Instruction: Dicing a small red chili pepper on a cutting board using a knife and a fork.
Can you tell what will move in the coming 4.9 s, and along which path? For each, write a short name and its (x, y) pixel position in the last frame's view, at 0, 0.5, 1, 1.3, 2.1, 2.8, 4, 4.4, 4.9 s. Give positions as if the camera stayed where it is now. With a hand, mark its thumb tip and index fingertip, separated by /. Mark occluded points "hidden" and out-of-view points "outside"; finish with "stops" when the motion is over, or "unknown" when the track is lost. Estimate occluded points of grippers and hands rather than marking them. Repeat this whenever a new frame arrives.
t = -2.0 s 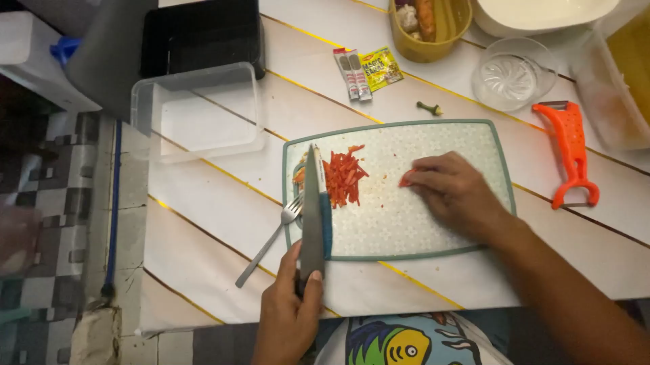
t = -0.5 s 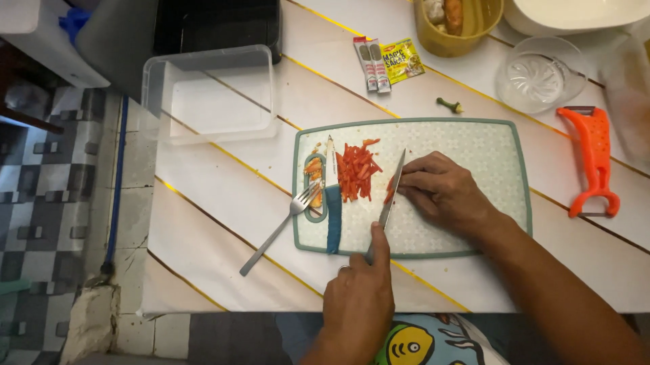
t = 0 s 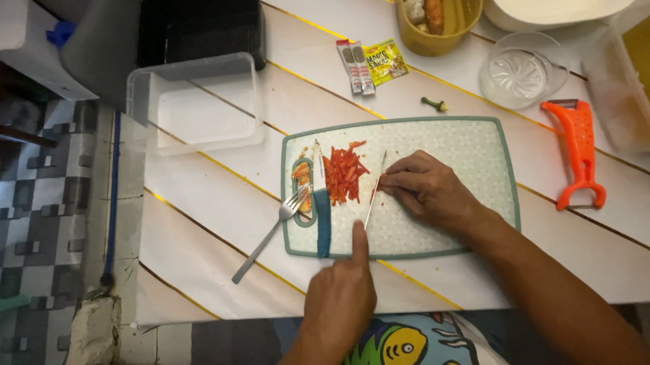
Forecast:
large black-handled kitchen knife: (370, 208) (368, 206) (376, 202) (372, 210) (376, 207) (375, 205) (384, 194) (371, 210) (376, 205)
left hand: (353, 277)/(357, 222) (362, 263)/(355, 216) (357, 266)/(362, 213) (358, 265)/(360, 223) (361, 271)/(362, 220) (365, 260)/(362, 216) (362, 259)/(371, 204) (364, 267)/(359, 221) (364, 262)/(362, 218)

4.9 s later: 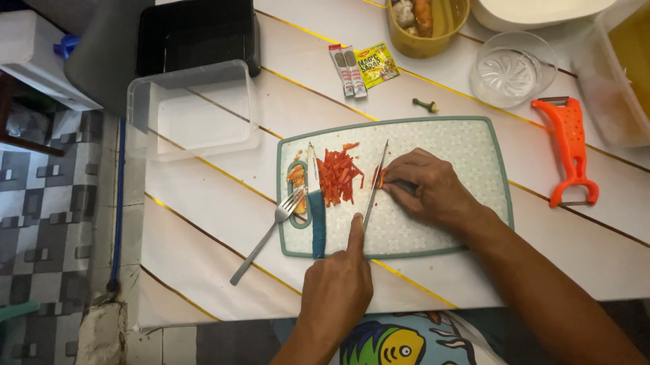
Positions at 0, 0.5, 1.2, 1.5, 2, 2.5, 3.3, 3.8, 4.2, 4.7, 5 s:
large black-handled kitchen knife: (370, 203) (374, 201) (365, 206) (375, 203) (369, 203) (376, 202) (372, 200) (377, 203) (378, 193) (370, 198) (376, 203)
left hand: (359, 259)/(356, 216) (355, 267)/(359, 216) (359, 258)/(354, 216) (363, 262)/(361, 218) (364, 256)/(358, 213) (360, 262)/(360, 216) (365, 249)/(360, 208) (365, 262)/(363, 217) (365, 254)/(367, 206) (363, 253)/(359, 210) (367, 260)/(363, 217)

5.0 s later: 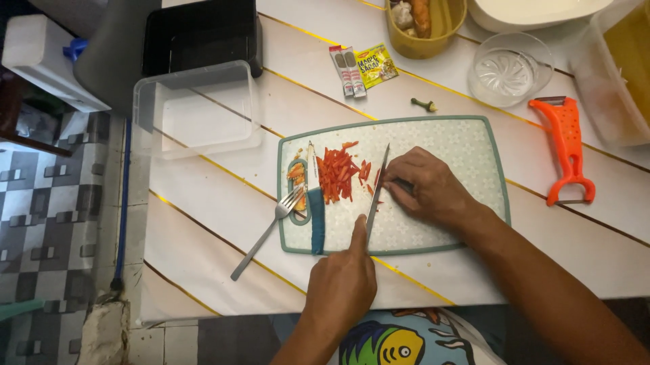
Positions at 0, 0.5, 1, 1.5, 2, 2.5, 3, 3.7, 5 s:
large black-handled kitchen knife: (374, 203) (377, 198) (372, 200) (363, 192) (375, 201) (376, 201) (376, 196) (375, 203) (362, 204)
left hand: (364, 259)/(360, 217) (365, 251)/(366, 212) (365, 252)/(361, 211) (353, 245)/(351, 205) (359, 254)/(362, 214) (364, 246)/(366, 212) (363, 241)/(364, 206) (361, 254)/(361, 214) (356, 246)/(352, 211)

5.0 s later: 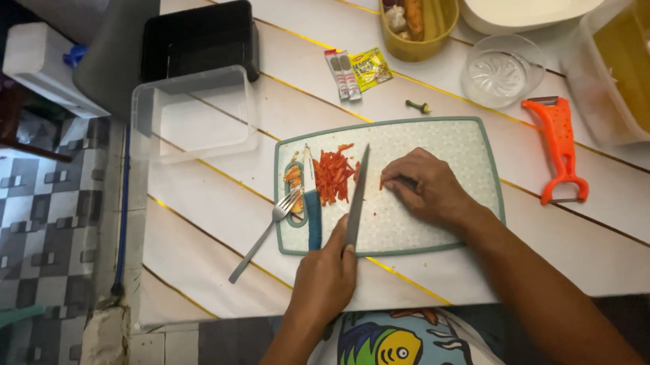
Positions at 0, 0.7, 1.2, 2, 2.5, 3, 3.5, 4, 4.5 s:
large black-handled kitchen knife: (356, 207) (364, 207) (354, 212) (314, 214) (265, 226) (323, 228) (333, 237) (333, 236) (331, 228)
metal fork: (265, 233) (265, 233) (265, 233) (265, 233) (265, 233) (265, 233) (265, 233) (240, 250) (212, 260)
left hand: (351, 249)/(347, 215) (352, 264)/(351, 222) (326, 265)/(339, 225) (304, 266)/(305, 232) (284, 271)/(272, 246) (321, 280)/(317, 243) (327, 284)/(325, 244) (327, 283)/(324, 245) (324, 277)/(321, 242)
right hand: (387, 181)/(382, 182) (374, 182)/(382, 179) (373, 199)/(360, 203) (357, 202)/(360, 162) (328, 217)/(316, 166) (360, 205)/(358, 161) (270, 196)/(256, 208) (262, 200)/(267, 204) (283, 165)/(280, 172)

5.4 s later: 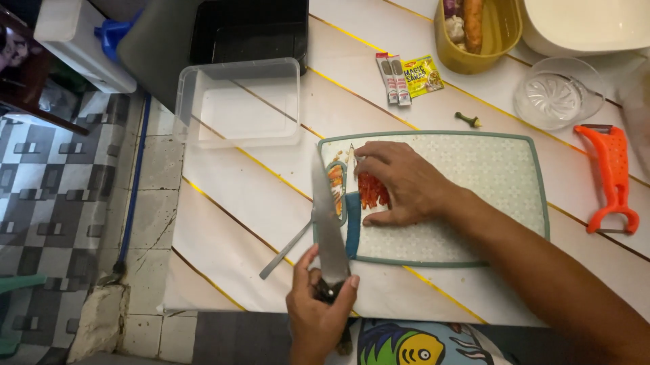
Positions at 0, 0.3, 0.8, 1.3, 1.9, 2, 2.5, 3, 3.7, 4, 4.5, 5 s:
large black-handled kitchen knife: (326, 220) (324, 205) (337, 180) (333, 180) (327, 183) (327, 183) (328, 184) (314, 190) (312, 192) (310, 191) (310, 191) (296, 194)
small blue-handled knife: (352, 198) (352, 198) (352, 198) (350, 199) (347, 200) (346, 200) (348, 200) (336, 205) (335, 206) (335, 205) (335, 204) (325, 206)
pile of red chili strips: (372, 190) (375, 190) (375, 184) (373, 193) (380, 197) hidden hidden hidden (388, 166) (395, 170) (408, 178) (408, 178)
left hand: (352, 278)/(318, 247) (347, 254)/(315, 223) (371, 233)/(325, 189) (362, 231)/(319, 189) (358, 231)/(312, 193) (356, 232)/(312, 194) (357, 232)/(314, 194) (339, 237)/(305, 199) (339, 236)/(302, 200) (338, 237)/(301, 201) (337, 236)/(299, 201) (328, 236)/(291, 205)
right hand: (365, 226)/(357, 174) (364, 211)/(361, 181) (369, 211)/(371, 166) (361, 209)/(351, 180) (367, 206)/(368, 193) (376, 202)/(377, 192) (374, 202)/(376, 196) (377, 188)/(376, 182) (383, 194)/(384, 191) (371, 194)/(369, 191) (378, 165)/(375, 162) (370, 165)/(354, 152)

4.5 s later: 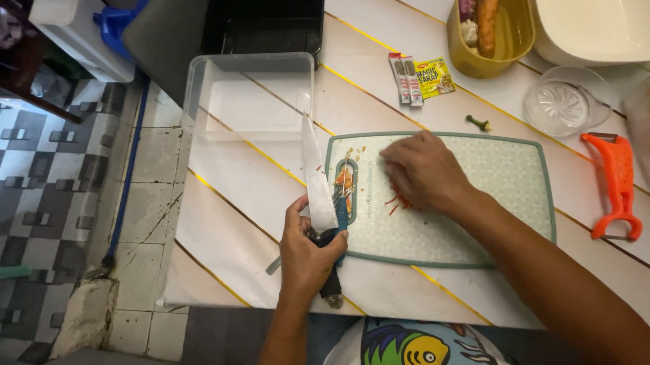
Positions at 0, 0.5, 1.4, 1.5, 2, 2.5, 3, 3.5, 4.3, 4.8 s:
large black-handled kitchen knife: (318, 188) (304, 190) (305, 193) (306, 193) (304, 200) (303, 205) (320, 219) (328, 218) (342, 220) (331, 203)
small blue-handled knife: (341, 203) (330, 204) (326, 207) (327, 207) (324, 215) (324, 234) (337, 256) (347, 238) (487, 165) (466, 171)
orange chili core and seed scraps: (344, 179) (344, 179) (344, 179) (344, 179) (344, 179) (344, 179) (344, 179) (344, 179) (339, 187) (326, 182)
left hand: (345, 235)/(306, 198) (335, 234)/(297, 201) (337, 242)/(295, 203) (338, 240)/(294, 203) (331, 239)/(300, 209) (320, 236)/(297, 212) (324, 251)/(312, 226) (333, 264)/(317, 235) (331, 271)/(333, 237) (320, 254)/(318, 217)
right hand: (386, 165)/(383, 162) (378, 165)/(363, 151) (361, 200)/(356, 188) (353, 223)/(348, 205) (334, 232)/(323, 212) (328, 248)/(319, 227) (343, 253)/(324, 242) (357, 259)/(349, 238) (491, 212)/(496, 188) (475, 219)/(476, 195)

